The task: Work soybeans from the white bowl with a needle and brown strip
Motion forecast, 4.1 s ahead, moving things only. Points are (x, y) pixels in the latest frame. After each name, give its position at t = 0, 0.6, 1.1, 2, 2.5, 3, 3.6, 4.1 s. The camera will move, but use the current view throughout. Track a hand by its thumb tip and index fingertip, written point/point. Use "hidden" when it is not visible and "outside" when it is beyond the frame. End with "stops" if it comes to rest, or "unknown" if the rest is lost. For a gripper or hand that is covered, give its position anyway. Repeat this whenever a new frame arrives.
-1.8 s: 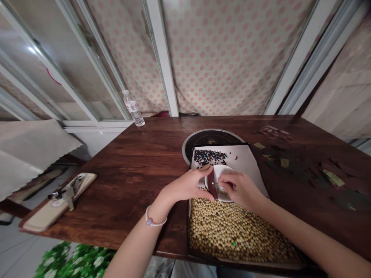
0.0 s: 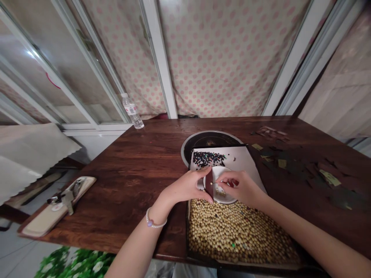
thin metal needle: (215, 183) (214, 175) (215, 181) (215, 177) (215, 175) (215, 174) (214, 183) (214, 178)

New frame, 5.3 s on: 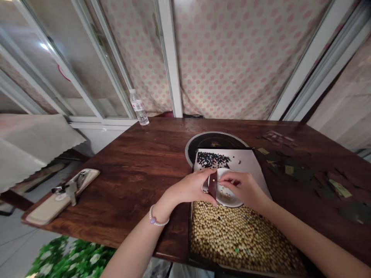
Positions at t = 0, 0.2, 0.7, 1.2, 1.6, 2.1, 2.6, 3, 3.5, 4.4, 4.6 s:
right hand: (221, 182)/(219, 185) (222, 182)/(220, 185) (222, 184)/(220, 187) (222, 186)/(221, 192) (222, 184)/(220, 189) (224, 184)/(220, 185) (223, 184)/(220, 186) (223, 185)/(220, 188) stops

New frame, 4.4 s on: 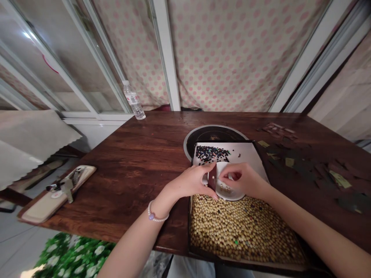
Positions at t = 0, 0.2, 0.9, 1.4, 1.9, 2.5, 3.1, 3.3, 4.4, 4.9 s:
thin metal needle: (217, 177) (217, 182) (217, 177) (217, 176) (217, 175) (217, 178) (219, 169) (218, 177) (218, 171) (219, 174)
right hand: (223, 178)/(220, 181) (222, 180)/(220, 183) (222, 177)/(222, 185) (221, 176)/(225, 185) (220, 175)/(221, 180) (220, 178)/(222, 185) (225, 174)/(224, 173) (224, 177)/(223, 178) stops

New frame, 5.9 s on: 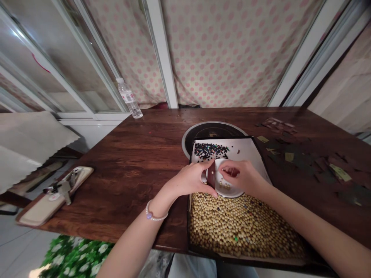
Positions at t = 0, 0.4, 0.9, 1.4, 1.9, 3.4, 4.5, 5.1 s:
thin metal needle: (217, 171) (213, 179) (216, 172) (216, 171) (216, 175) (217, 174) (215, 171) (214, 169)
right hand: (222, 175)/(219, 178) (220, 175)/(217, 178) (221, 170)/(220, 172) (223, 171)/(221, 174) (220, 174)/(219, 176) (231, 174)/(223, 185) (222, 172)/(217, 173) (222, 172)/(217, 173)

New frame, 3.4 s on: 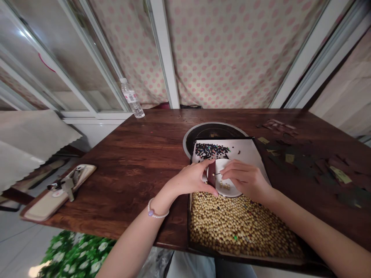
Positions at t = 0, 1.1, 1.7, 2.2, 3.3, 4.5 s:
right hand: (231, 173)/(224, 184) (223, 171)/(217, 173) (223, 171)/(218, 173) (223, 174)/(220, 176) (222, 172)/(220, 176) (219, 172)/(217, 177)

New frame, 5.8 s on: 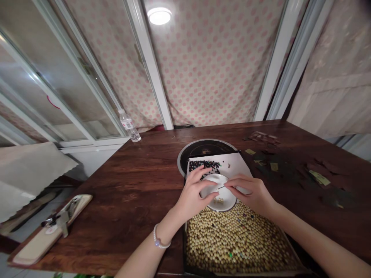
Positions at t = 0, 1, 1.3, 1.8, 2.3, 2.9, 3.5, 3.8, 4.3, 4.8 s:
thin metal needle: (221, 188) (227, 179) (228, 178) (230, 180) (228, 177) (227, 185) (229, 198) stops
left hand: (218, 194)/(218, 186) (219, 199)/(220, 189) (214, 187)/(215, 177) (230, 250)/(237, 243) (231, 238)/(236, 241) (226, 210)/(225, 201) (229, 205)/(224, 192) (230, 206)/(228, 191) stops
right hand: (230, 188)/(225, 188) (235, 178)/(232, 181) (234, 179)/(232, 179) (232, 181)/(237, 181) (232, 182)/(230, 180) (232, 186)/(229, 188) (236, 199)/(233, 204) (237, 203)/(233, 207) stops

